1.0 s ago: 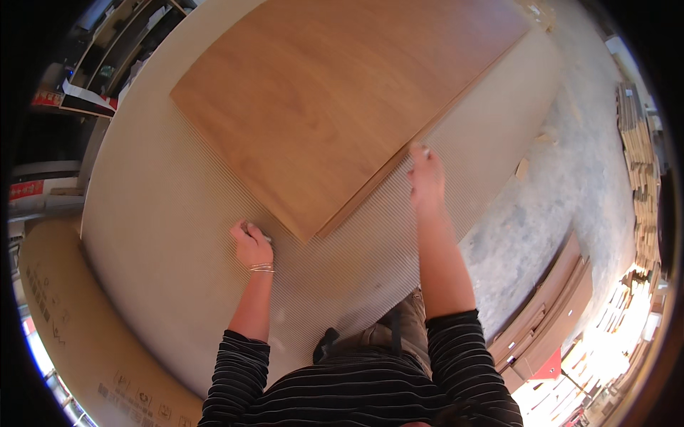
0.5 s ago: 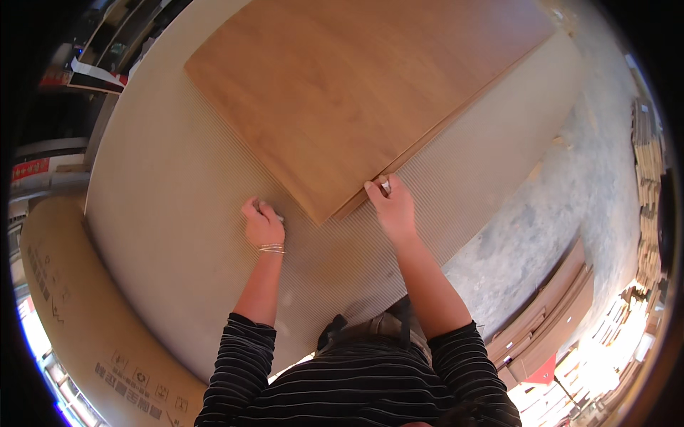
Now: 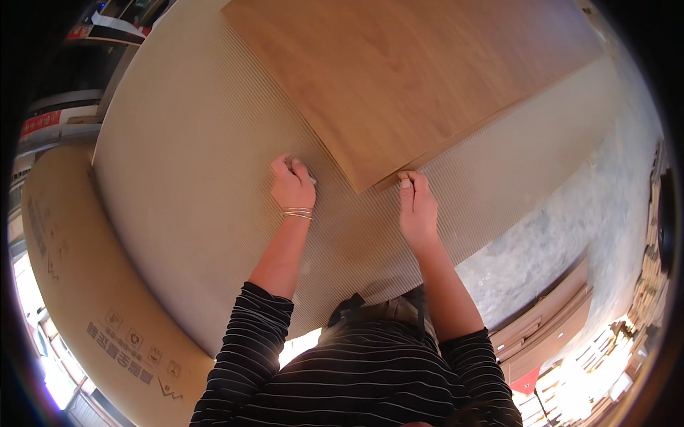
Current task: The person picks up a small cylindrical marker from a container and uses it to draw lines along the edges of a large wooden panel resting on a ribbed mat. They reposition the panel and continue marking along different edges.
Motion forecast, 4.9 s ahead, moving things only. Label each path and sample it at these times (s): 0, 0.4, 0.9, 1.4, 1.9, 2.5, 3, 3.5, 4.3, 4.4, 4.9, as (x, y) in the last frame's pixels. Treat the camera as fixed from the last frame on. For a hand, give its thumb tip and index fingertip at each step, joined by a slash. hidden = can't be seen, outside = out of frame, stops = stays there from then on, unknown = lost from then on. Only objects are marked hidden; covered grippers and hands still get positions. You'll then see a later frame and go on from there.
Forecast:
grey cylindrical marker: (311, 179) (313, 180) (314, 180) (313, 178) (310, 176) hidden hidden (518, 33) (513, 33) stops
small white-wrapped marker with brown tip: (404, 176) (403, 170) (406, 171) (406, 177) (357, 214) (506, 159) (541, 91) (538, 91) (542, 94) (545, 93) (550, 101)
left hand: (296, 160)/(285, 156) (299, 160)/(288, 153) (300, 159)/(290, 153) (298, 159)/(287, 152) (296, 160)/(289, 154) (300, 172)/(295, 165) (366, 205)/(350, 201) (516, 15)/(511, 6) (510, 12)/(506, 6) stops
right hand: (407, 180)/(406, 176) (401, 175)/(407, 173) (407, 174)/(411, 174) (394, 170)/(402, 175) (348, 217)/(358, 215) (515, 150)/(501, 151) (544, 95)/(539, 93) (540, 94)/(538, 95) (545, 96)/(542, 97) (548, 96)/(545, 97) (544, 89)/(542, 98)

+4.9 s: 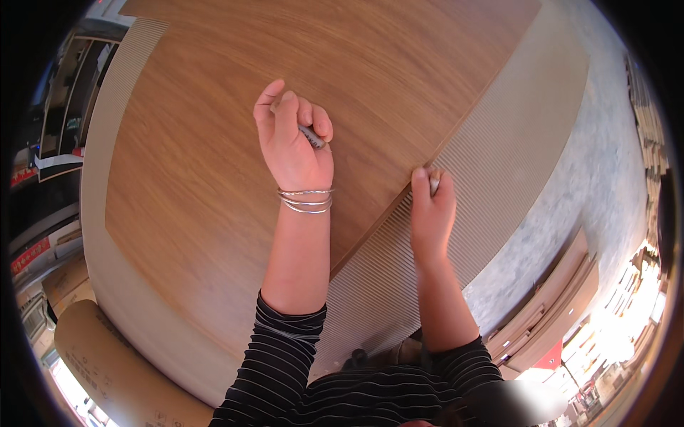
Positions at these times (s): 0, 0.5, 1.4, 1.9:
small white-wrapped marker with brown tip: (433, 184) (420, 200) (419, 198) (422, 194)
right hand: (420, 169)/(421, 183) (400, 193)/(403, 204) (403, 188)/(406, 198) (402, 183)/(408, 194)

